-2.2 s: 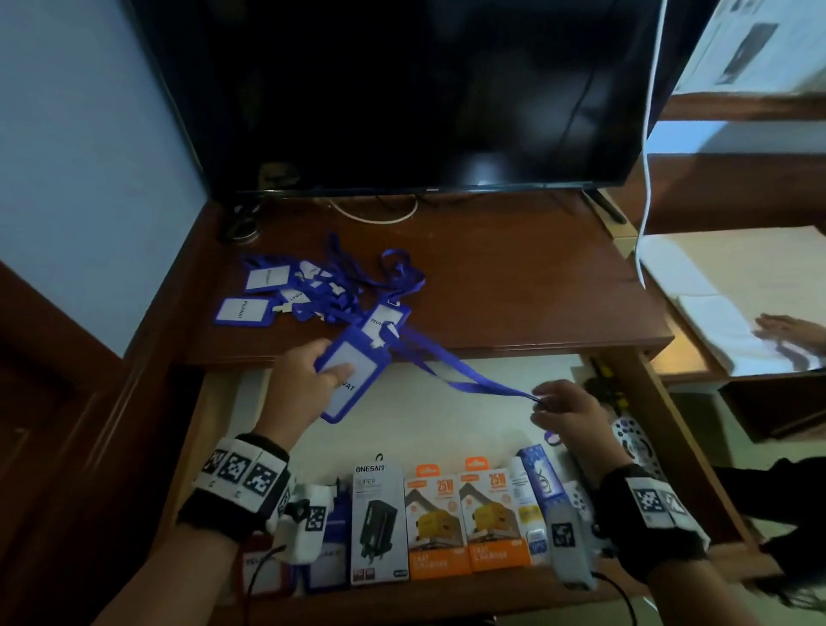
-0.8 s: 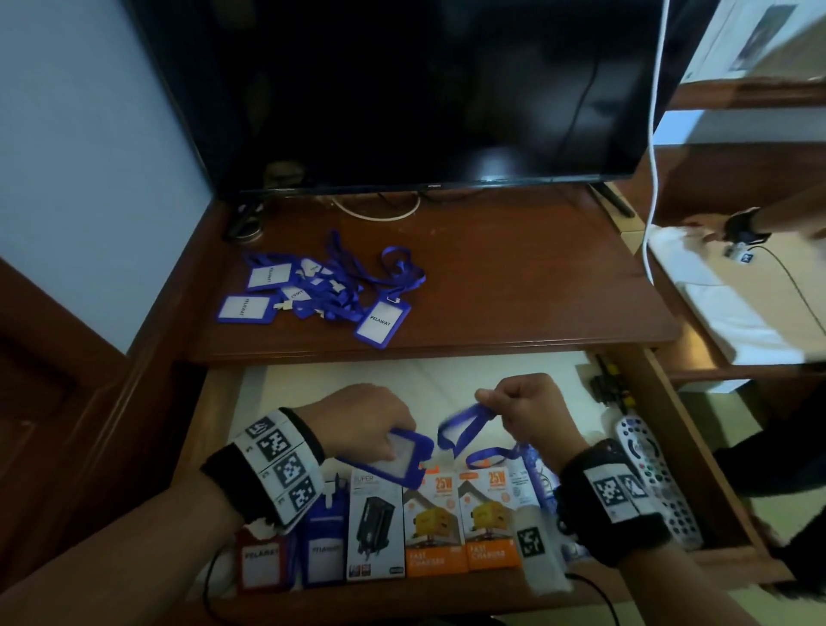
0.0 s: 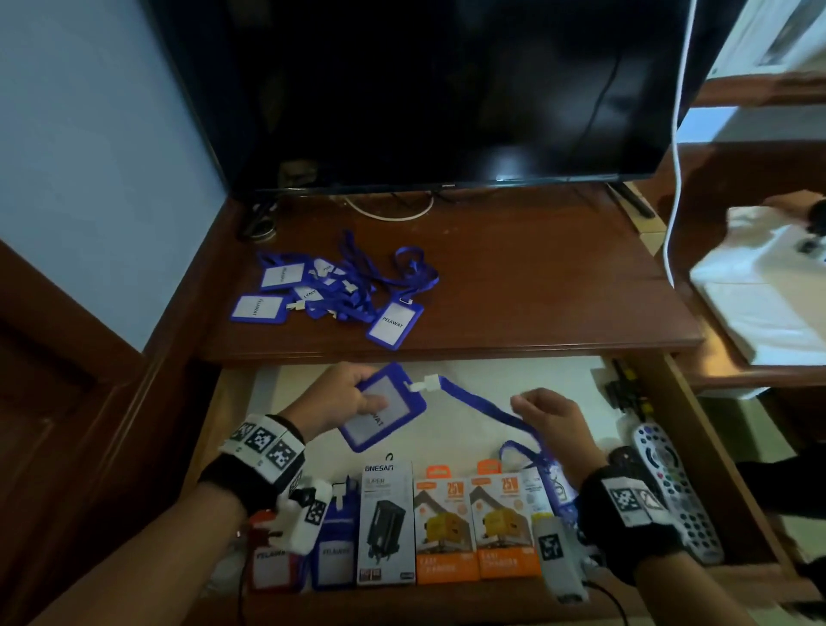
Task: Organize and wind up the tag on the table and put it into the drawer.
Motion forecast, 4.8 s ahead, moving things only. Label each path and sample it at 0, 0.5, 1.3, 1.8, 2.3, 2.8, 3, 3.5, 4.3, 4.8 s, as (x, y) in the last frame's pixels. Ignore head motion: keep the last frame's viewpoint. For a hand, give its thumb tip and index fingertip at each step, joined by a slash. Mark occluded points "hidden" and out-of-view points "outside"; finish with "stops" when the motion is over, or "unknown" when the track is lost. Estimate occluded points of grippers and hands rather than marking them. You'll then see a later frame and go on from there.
blue badge holder with lanyard: (381, 407) (429, 383) (461, 404) (460, 402) (451, 372) (425, 326) (476, 373) (445, 396) (407, 377) (381, 419)
left hand: (384, 402)/(391, 392) (433, 373)/(436, 360) (442, 386)/(445, 344) (440, 402)/(420, 405) (416, 375)/(420, 375) (394, 347)/(395, 343) (450, 383)/(456, 383) (408, 391)/(413, 388) (387, 386)/(387, 392) (350, 413)/(357, 399)
right hand: (512, 399)/(515, 414) (449, 380)/(453, 394) (462, 407)/(474, 423) (465, 394)/(481, 410) (474, 393)/(486, 411) (466, 386)/(487, 409) (454, 362)/(463, 377) (471, 375)/(495, 399) (389, 393)/(411, 416) (365, 401)/(369, 418)

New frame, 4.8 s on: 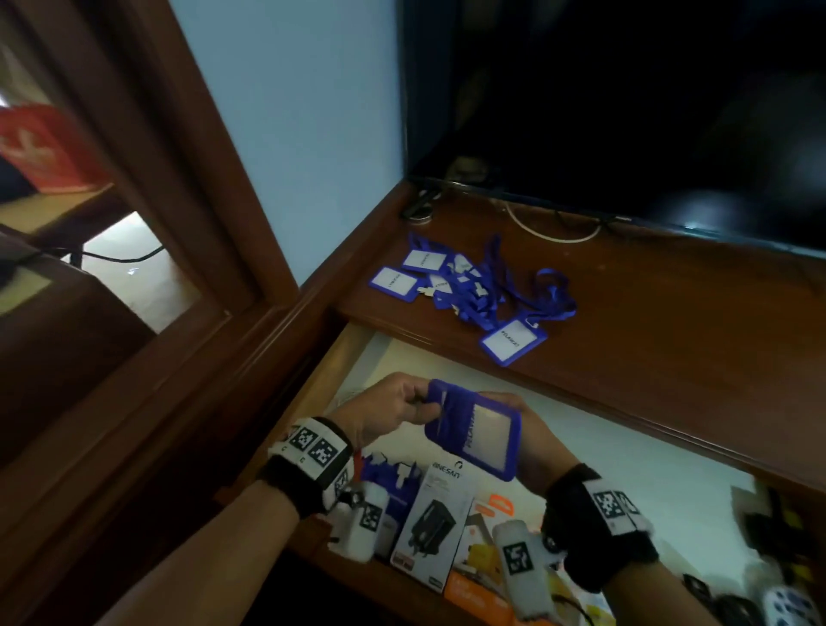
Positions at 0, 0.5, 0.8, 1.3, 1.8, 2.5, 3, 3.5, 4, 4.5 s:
blue badge holder with lanyard: (474, 428) (434, 349) (395, 363) (372, 490) (370, 508) hidden hidden hidden (400, 505) (400, 505)
blue badge holder with lanyard: (512, 341) (512, 341) (512, 341) (508, 340) (547, 372) (505, 439) (529, 473) (543, 401) (575, 421) (562, 432)
left hand: (443, 408)/(453, 398) (412, 355)/(430, 349) (381, 358)/(388, 361) (395, 471)/(379, 458) (397, 489)/(413, 471) (506, 419)/(505, 442) (537, 458)/(556, 440) (529, 393)/(539, 371) (562, 377)/(564, 347) (552, 411)/(544, 392)
right hand: (461, 404)/(460, 421) (425, 380)/(429, 395) (448, 374)/(438, 384) (477, 393)/(497, 354) (539, 413)/(542, 393) (508, 460)/(501, 442) (555, 426)/(548, 412) (554, 415)/(541, 431) (589, 436)/(579, 440) (582, 441)/(572, 452)

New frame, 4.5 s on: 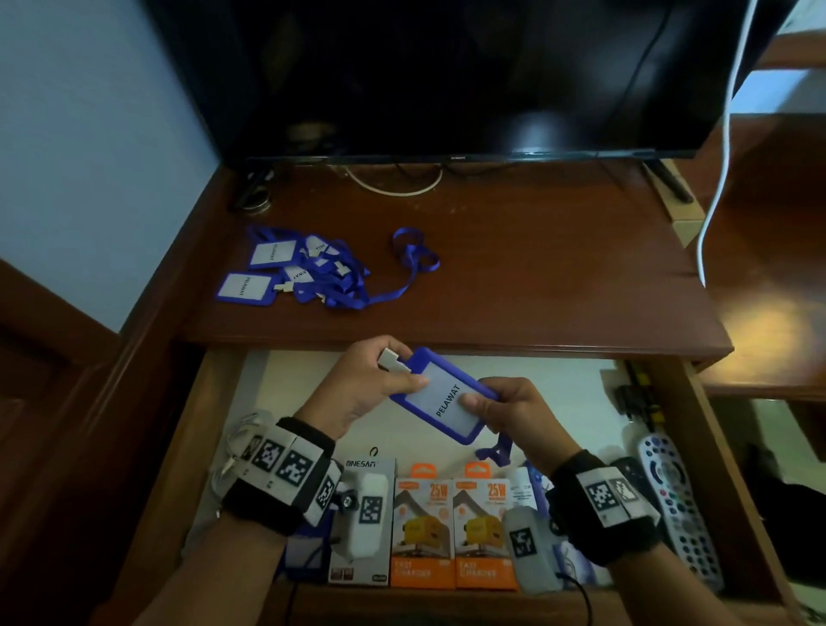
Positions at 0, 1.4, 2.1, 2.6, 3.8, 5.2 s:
blue badge holder with lanyard: (443, 395) (442, 419) (453, 423) (403, 362) (332, 377) (231, 543)
left hand: (427, 378)/(415, 363) (437, 416)/(432, 425) (436, 414)/(443, 410) (382, 370)/(383, 374) (306, 388)/(323, 375) (240, 508)/(240, 484)
right hand: (463, 396)/(458, 408) (444, 421)/(450, 429) (460, 408)/(453, 425) (433, 409)/(437, 440) (331, 408)/(328, 409) (280, 362)/(279, 314)

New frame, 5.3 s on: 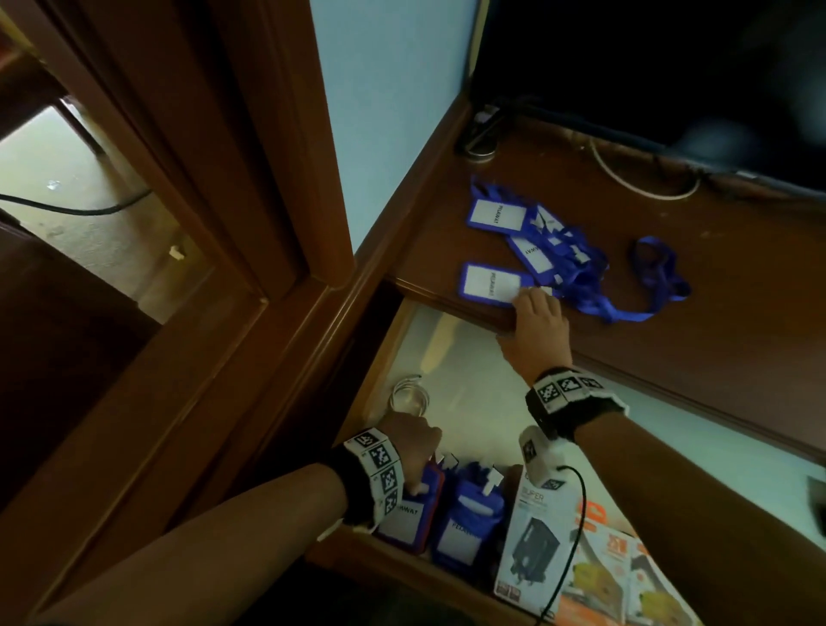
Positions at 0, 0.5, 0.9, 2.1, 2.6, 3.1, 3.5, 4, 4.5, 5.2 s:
blue badge holder with lanyard: (494, 285) (521, 314) (571, 334) (766, 479) (615, 354) (442, 200) (461, 153) (564, 195) (646, 89) outside
blue badge holder with lanyard: (530, 254) (530, 254) (530, 254) (530, 254) (530, 254) (530, 254) (721, 295) (688, 294) hidden hidden
blue badge holder with lanyard: hidden hidden hidden hidden hidden (601, 299) (664, 277) (685, 300) (711, 330) (685, 320)
left hand: (423, 491)/(424, 444) (474, 445)/(465, 414) (512, 403)/(510, 402) (780, 459)/(798, 441) (661, 348)/(687, 325) (457, 176)/(466, 146) (460, 128)/(457, 101) (580, 162)/(584, 142) (650, 49)/(636, 39) outside
right hand: (500, 340)/(516, 302) (529, 345)/(541, 316) (584, 372)/(592, 365) (759, 448)/(769, 460) (663, 336)/(677, 341) (709, 213)/(693, 202) (805, 205)/(786, 194) outside outside outside

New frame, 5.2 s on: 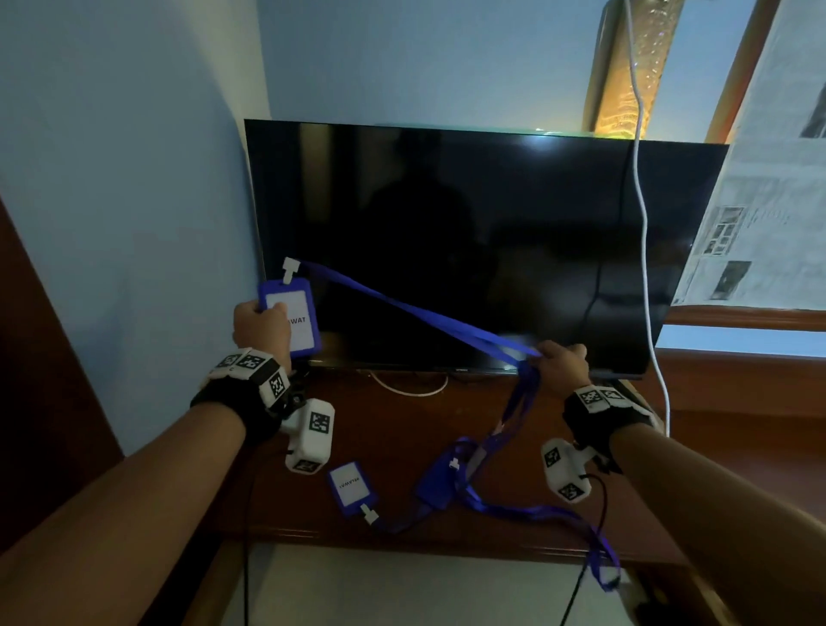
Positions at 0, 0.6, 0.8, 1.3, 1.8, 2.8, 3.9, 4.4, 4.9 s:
blue badge holder with lanyard: (290, 318) (305, 331) (382, 381) (498, 558) (501, 583) outside outside outside (501, 563)
left hand: (280, 306)/(282, 307) (296, 316)/(290, 314) (376, 366)/(380, 349) (498, 532)/(507, 509) (485, 567)/(482, 536) outside outside outside (472, 578)/(480, 570)
right hand: (533, 359)/(529, 361) (522, 376)/(515, 380) (517, 419)/(513, 408) (525, 505)/(514, 520) (509, 597)/(507, 602) (543, 618)/(538, 618) (537, 599)/(514, 604) (539, 601)/outside (525, 603)/outside

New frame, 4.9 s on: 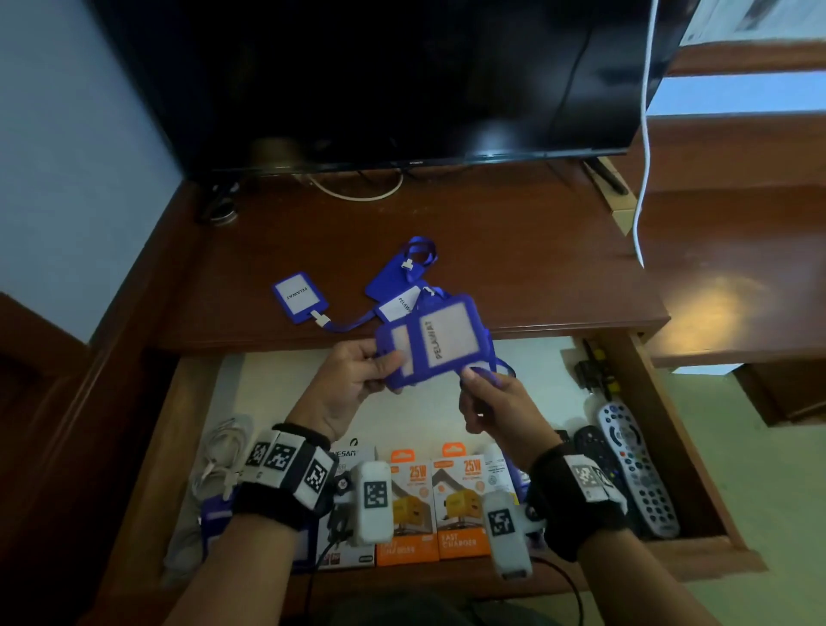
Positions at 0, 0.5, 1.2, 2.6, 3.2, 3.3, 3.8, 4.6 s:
blue badge holder with lanyard: (435, 341) (412, 336) (467, 448) (266, 384) (225, 525) (231, 529) (254, 530) (262, 524)
blue badge holder with lanyard: (298, 296) (298, 296) (298, 296) (298, 296) (288, 292) (294, 291) (343, 306) (343, 319)
left hand: (401, 356)/(413, 349) (396, 352)/(399, 352) (444, 437)/(441, 440) (261, 403)/(266, 400) (275, 499)/(250, 496) (280, 500)/(264, 493) (287, 497)/(289, 476) (302, 327)/(317, 329)
right hand: (459, 371)/(467, 402) (459, 386)/(467, 418) (475, 387)/(484, 406) (344, 400)/(339, 417) (256, 332)/(267, 289) (263, 342)/(279, 295) (339, 352)/(334, 321) (364, 315)/(351, 315)

